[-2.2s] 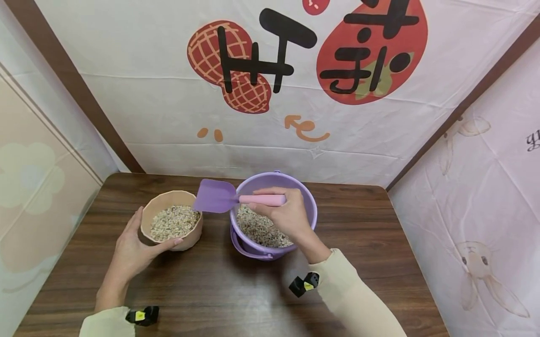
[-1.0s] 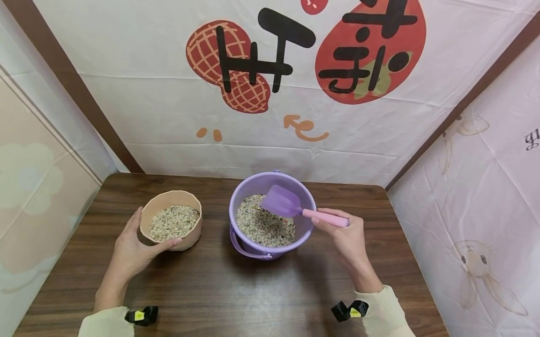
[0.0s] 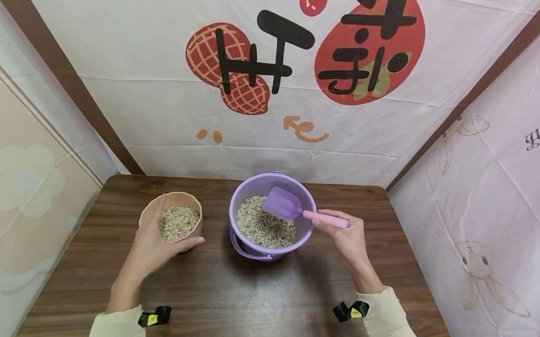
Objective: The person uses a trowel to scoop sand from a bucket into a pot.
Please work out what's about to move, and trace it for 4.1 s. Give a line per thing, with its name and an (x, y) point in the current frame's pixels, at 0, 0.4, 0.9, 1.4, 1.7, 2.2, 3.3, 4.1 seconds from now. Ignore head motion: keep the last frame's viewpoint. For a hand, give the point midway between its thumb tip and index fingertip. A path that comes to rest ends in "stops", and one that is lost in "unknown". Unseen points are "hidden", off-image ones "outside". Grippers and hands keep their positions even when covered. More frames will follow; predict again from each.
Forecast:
purple trowel with pink handle: (299, 212) (298, 211) (298, 212) (299, 214) (293, 218) (284, 219) (271, 209) (289, 209)
left hand: (173, 215) (222, 219) (235, 219) unknown
right hand: (305, 215) (304, 215) (304, 216) (300, 216) (291, 218) (280, 217) (273, 209) (297, 211)

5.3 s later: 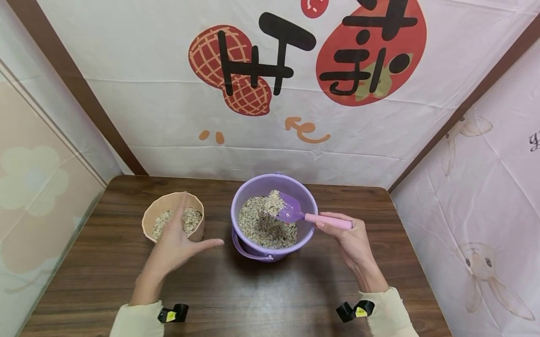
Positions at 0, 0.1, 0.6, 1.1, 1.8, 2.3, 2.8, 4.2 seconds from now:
purple trowel with pink handle: (300, 214) (300, 214) (296, 213) (259, 201) (213, 197) (201, 200) (205, 198) (252, 196)
left hand: (193, 215) (177, 214) (150, 224) (151, 224) unknown
right hand: (307, 218) (307, 218) (304, 216) (268, 203) (215, 193) (196, 198) (200, 197) (261, 198)

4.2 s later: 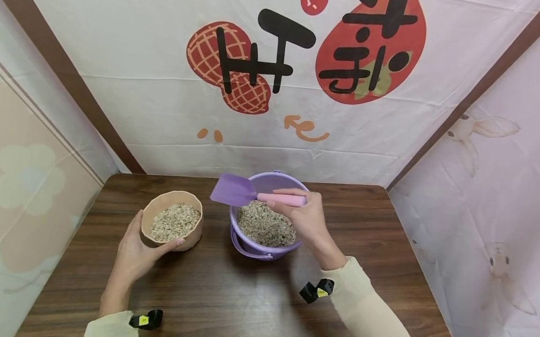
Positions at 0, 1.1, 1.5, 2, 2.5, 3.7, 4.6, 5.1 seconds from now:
purple trowel with pink handle: (251, 195) (298, 214) (298, 213) (297, 214) (296, 217) (287, 228) (272, 219) (273, 214)
right hand: (260, 197) (303, 217) (304, 218) (303, 218) (299, 220) (282, 226) (272, 218) (275, 214)

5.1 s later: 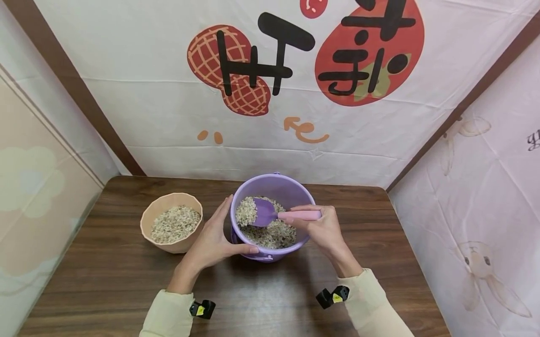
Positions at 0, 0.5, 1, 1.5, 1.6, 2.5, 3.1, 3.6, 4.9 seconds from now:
purple trowel with pink handle: (273, 215) (284, 212) (295, 218) (295, 218) (295, 217) (282, 212) (228, 202) (217, 205) (206, 212)
right hand: (275, 215) (292, 215) (303, 221) (303, 221) (303, 221) (291, 215) (235, 202) (218, 202) (200, 209)

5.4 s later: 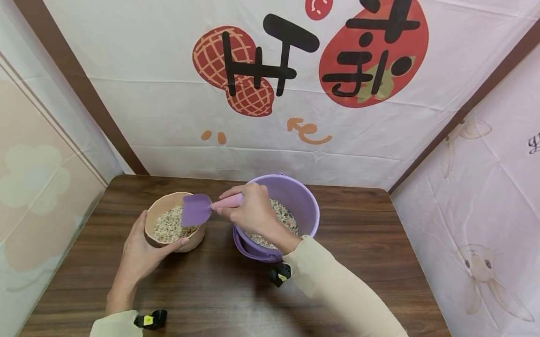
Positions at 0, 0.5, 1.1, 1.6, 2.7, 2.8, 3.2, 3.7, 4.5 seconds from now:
purple trowel with pink handle: (209, 206) (244, 197) (288, 201) (295, 207) (292, 214) (289, 216) (286, 217) (286, 219) (289, 222)
right hand: (207, 205) (251, 198) (293, 202) (301, 208) (293, 213) (292, 214) (282, 216) (288, 218) (295, 220)

